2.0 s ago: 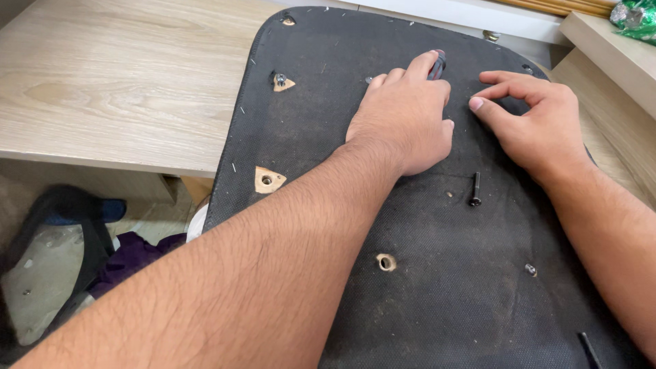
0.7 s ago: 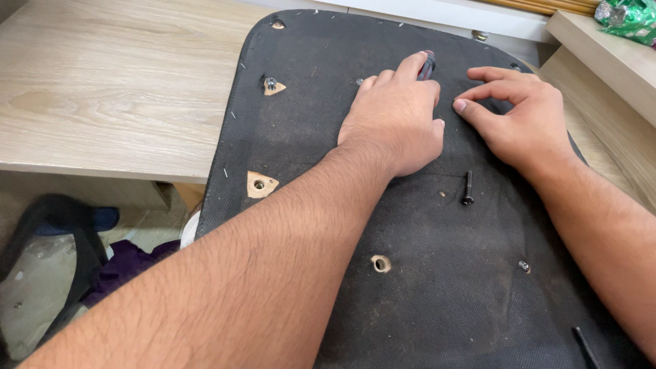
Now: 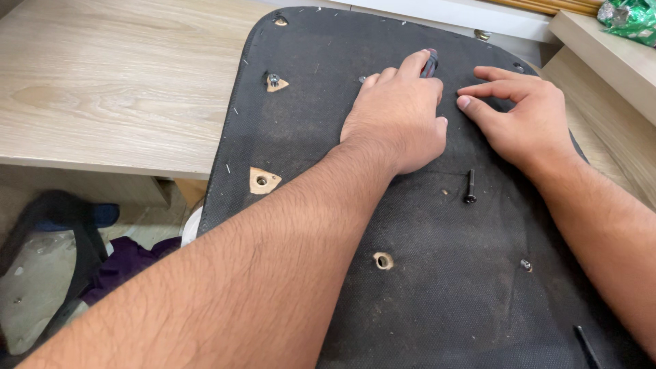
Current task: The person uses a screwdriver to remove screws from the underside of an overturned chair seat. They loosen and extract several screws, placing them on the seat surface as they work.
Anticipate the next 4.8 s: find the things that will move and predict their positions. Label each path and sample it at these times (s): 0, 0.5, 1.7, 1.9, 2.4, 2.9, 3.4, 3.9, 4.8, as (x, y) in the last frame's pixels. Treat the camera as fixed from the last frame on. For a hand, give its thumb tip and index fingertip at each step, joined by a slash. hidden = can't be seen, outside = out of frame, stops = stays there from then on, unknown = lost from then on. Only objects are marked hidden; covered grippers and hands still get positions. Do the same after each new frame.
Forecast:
red and black screwdriver: (429, 66) (430, 66) (430, 66) (429, 65) (424, 77) (498, 51) (574, 26) (560, 31) (529, 46)
left hand: (437, 123)/(429, 101) (438, 124)/(429, 100) (438, 124)/(429, 103) (437, 120)/(430, 93) (426, 98)/(403, 50) (458, 106)/(477, 28) (438, 128)/(426, 97) (440, 125)/(427, 104) (439, 127)/(425, 111)
right hand: (466, 106)/(466, 92) (474, 103)/(478, 99) (470, 109)/(472, 94) (475, 104)/(477, 90) (499, 79)/(500, 72) (493, 57)/(464, 74) (564, 33)/(541, 36) (551, 32)/(532, 39) (506, 53)/(496, 54)

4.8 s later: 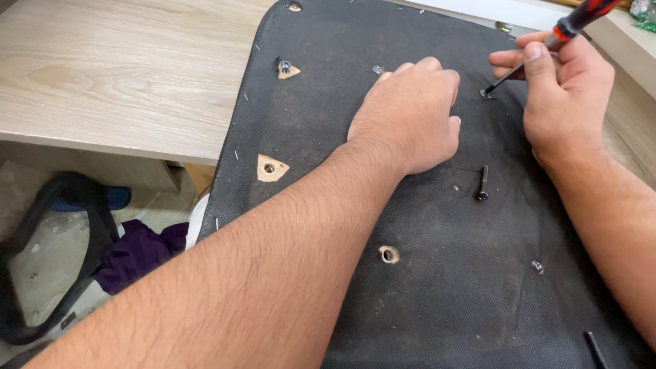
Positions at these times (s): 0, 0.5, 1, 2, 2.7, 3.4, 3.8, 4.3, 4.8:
red and black screwdriver: (559, 36) (565, 30) (563, 26) (558, 27) (562, 24) (565, 32) (561, 30) (552, 23) (563, 29)
left hand: (456, 121)/(442, 104) (481, 138)/(448, 110) (493, 134)/(447, 109) (495, 123)/(445, 111) (493, 122)/(444, 110) stops
right hand: (533, 43)/(522, 44) (516, 53)/(513, 50) (504, 62)/(509, 42) (497, 74)/(504, 51) (511, 55)/(515, 54) (510, 58)/(505, 55) (513, 65)/(505, 62) (507, 60)/(510, 62) (509, 59)/(520, 56)

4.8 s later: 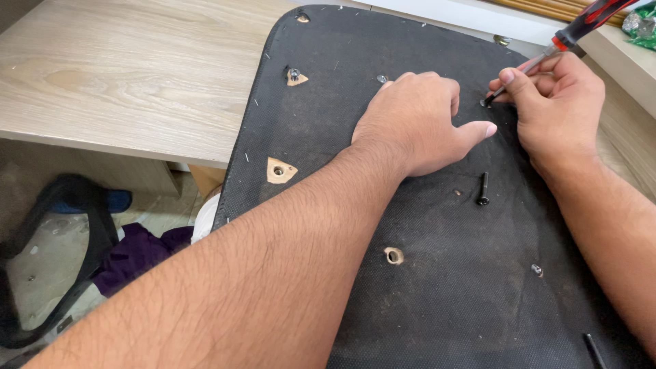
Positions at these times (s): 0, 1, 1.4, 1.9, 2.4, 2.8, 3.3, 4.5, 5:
red and black screwdriver: (561, 42) (568, 54) (585, 57) (586, 57) (584, 58) (583, 60) (581, 61) (577, 68) (544, 46)
small silver screw: (382, 79) hidden hidden hidden hidden hidden hidden (390, 58) (397, 64)
left hand: (489, 129)/(443, 123) (390, 90)/(377, 87) (390, 80)/(374, 68) (375, 83)/(357, 57) (385, 86)/(366, 67) (379, 88)/(362, 45) (380, 83)/(383, 55) (387, 57)/(388, 52) (386, 64)/(391, 51)
right hand: (508, 70)/(519, 67) (515, 66)/(503, 70) (528, 65)/(518, 70) (531, 63)/(520, 67) (527, 65)/(517, 69) (529, 64)/(517, 71) (527, 65)/(514, 70) (525, 75)/(513, 76) (486, 51)/(473, 52)

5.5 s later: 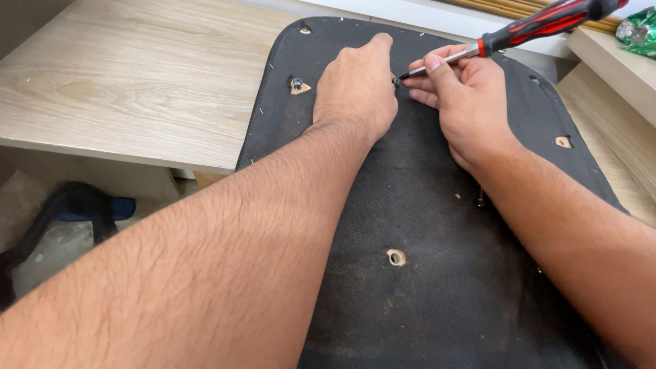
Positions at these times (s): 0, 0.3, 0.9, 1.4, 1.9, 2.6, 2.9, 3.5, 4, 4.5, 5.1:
red and black screwdriver: (483, 46) (479, 45) (474, 30) (470, 34) (479, 35) (487, 44) (482, 44) (485, 33) (464, 33) (464, 27) (460, 27)
left hand: (383, 82)/(380, 55) (382, 79)/(384, 57) (386, 78)/(385, 74) (405, 75)/(400, 80) (406, 72)/(398, 79) (393, 83)/(388, 63) (390, 79)/(388, 63) (382, 84)/(390, 56) stops
right hand: (432, 56)/(424, 61) (427, 59)/(420, 64) (433, 44)/(417, 60) (426, 49)/(418, 57) (490, 35)/(447, 42) (495, 38)/(501, 25) (492, 41)/(501, 16) (482, 32)/(489, 12) (448, 40)/(468, 2) (433, 49)/(448, 18) (426, 45)/(423, 43)

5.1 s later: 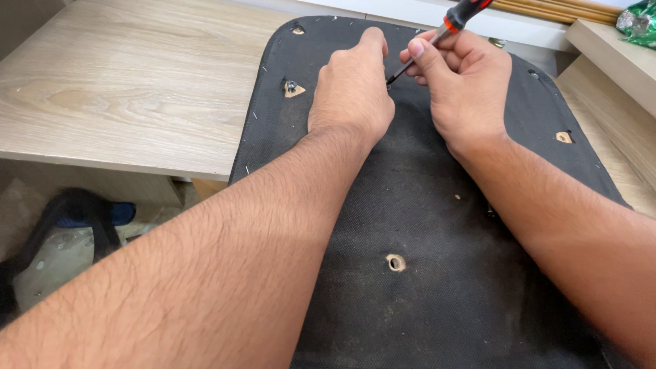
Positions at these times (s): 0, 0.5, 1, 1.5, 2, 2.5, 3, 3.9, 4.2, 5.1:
red and black screwdriver: (451, 24) (454, 25) (453, 19) (450, 27) (452, 32) (444, 37) (446, 26) (546, 38) (621, 64) (601, 65)
left hand: (374, 84)/(378, 54) (375, 85)/(376, 56) (374, 81)/(377, 58) (377, 82)/(377, 58) (388, 83)/(382, 73) (380, 84)/(377, 80) (382, 80)/(379, 79) (373, 88)/(365, 75) (373, 92)/(361, 71) (371, 86)/(364, 72)
right hand: (417, 43)/(414, 41) (417, 60)/(413, 42) (414, 52)/(410, 48) (408, 51)/(406, 54) (403, 52)/(400, 61) (412, 55)/(391, 46) (412, 48)/(397, 37) (504, 33)/(485, 52) (574, 52)/(556, 68) (552, 64)/(538, 78)

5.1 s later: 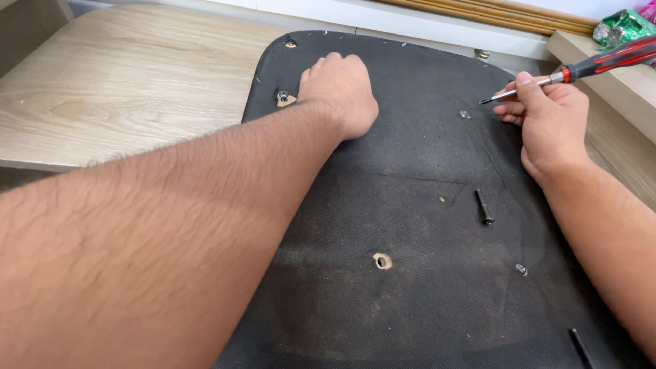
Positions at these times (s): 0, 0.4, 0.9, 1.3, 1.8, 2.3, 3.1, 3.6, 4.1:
left hand: (358, 98)/(351, 86) (362, 99)/(361, 92) (370, 100)/(359, 90) (369, 95)/(360, 91) (361, 94)/(357, 89) (367, 95)/(357, 90) (366, 91)/(364, 89) (425, 88)/(407, 85) (370, 102)/(379, 95)

